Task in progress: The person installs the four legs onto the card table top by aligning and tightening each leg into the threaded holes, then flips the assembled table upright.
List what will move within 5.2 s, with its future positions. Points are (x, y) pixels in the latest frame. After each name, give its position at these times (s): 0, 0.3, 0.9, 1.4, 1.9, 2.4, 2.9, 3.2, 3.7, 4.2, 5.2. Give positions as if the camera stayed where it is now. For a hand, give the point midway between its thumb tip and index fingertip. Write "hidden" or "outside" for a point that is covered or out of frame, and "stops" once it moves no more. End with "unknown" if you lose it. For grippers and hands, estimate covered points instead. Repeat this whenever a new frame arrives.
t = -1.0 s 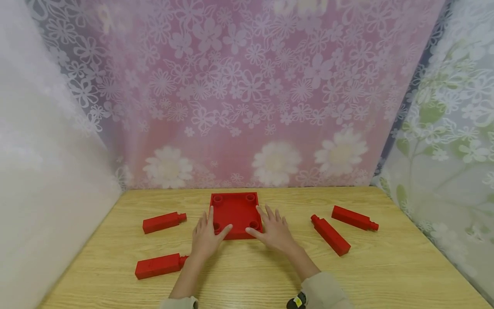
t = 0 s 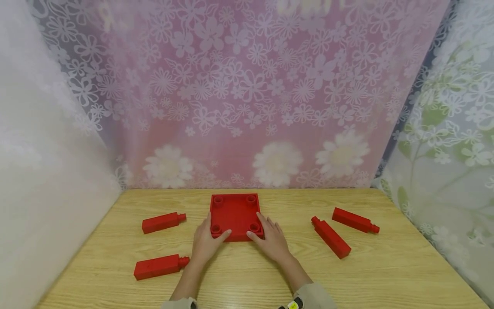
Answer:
red square table top: (235, 216) (237, 219) (242, 223) (245, 227) (247, 229) (250, 232) (252, 235) (254, 237) (256, 241) stops
right hand: (257, 222) (259, 224) (264, 230) (267, 234) (270, 237) (272, 240) (275, 244) (277, 245) (280, 249) unknown

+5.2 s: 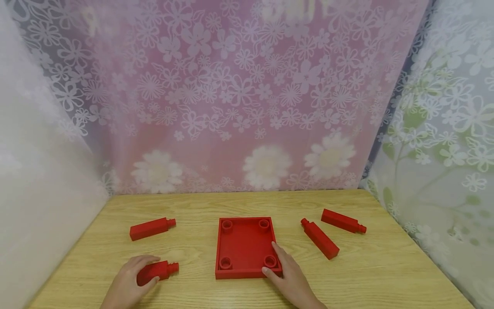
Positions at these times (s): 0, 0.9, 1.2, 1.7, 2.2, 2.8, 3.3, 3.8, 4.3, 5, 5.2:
red table leg: (151, 273) (151, 269) (153, 267) (163, 258) (184, 243) (198, 231) (202, 226) (204, 221) (209, 218) (217, 214) (219, 213)
left hand: (168, 266) (158, 267) (160, 266) (171, 257) (191, 241) (205, 230) (208, 222) (208, 217) (213, 214) (224, 208) (226, 208)

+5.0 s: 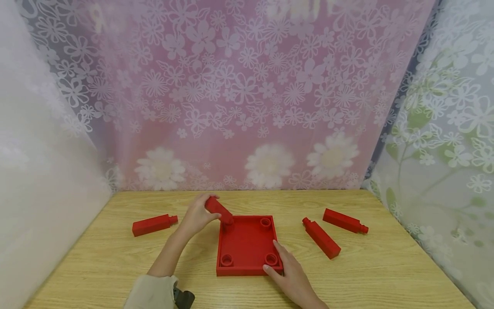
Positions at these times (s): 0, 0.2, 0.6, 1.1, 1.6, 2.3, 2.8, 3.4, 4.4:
red table leg: (219, 211) (221, 211) (224, 212) (225, 211) (226, 213) stops
left hand: (226, 206) (228, 206) (232, 205) (235, 197) (234, 196) (235, 194) (241, 194) (236, 195) (237, 195)

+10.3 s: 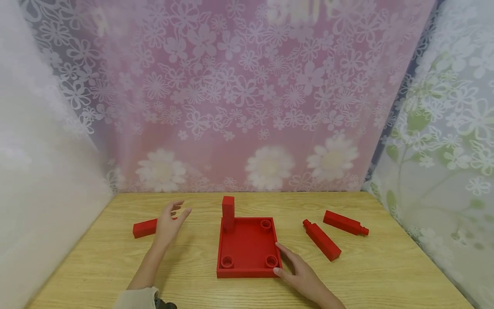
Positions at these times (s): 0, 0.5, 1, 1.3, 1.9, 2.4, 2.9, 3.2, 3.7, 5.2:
red table leg: (152, 227) (154, 226) (155, 226) (156, 225) (156, 226) (166, 221) (177, 220) (182, 221) (193, 224) (233, 221)
left hand: (194, 204) (163, 216) (156, 224) (155, 225) (157, 227) (167, 223) (178, 221) (183, 222) (194, 223) (235, 221)

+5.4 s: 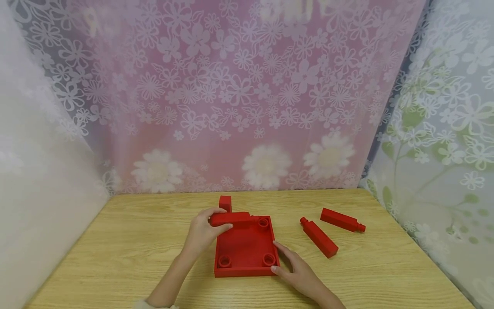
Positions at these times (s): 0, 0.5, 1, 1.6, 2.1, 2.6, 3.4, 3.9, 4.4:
red table leg: (232, 221) (241, 219) (247, 215) (250, 212) (257, 209) (260, 210) (263, 211) stops
left hand: (235, 219) (244, 214) (249, 206) (256, 202) (266, 197) (270, 198) (275, 199) (276, 199) (275, 193)

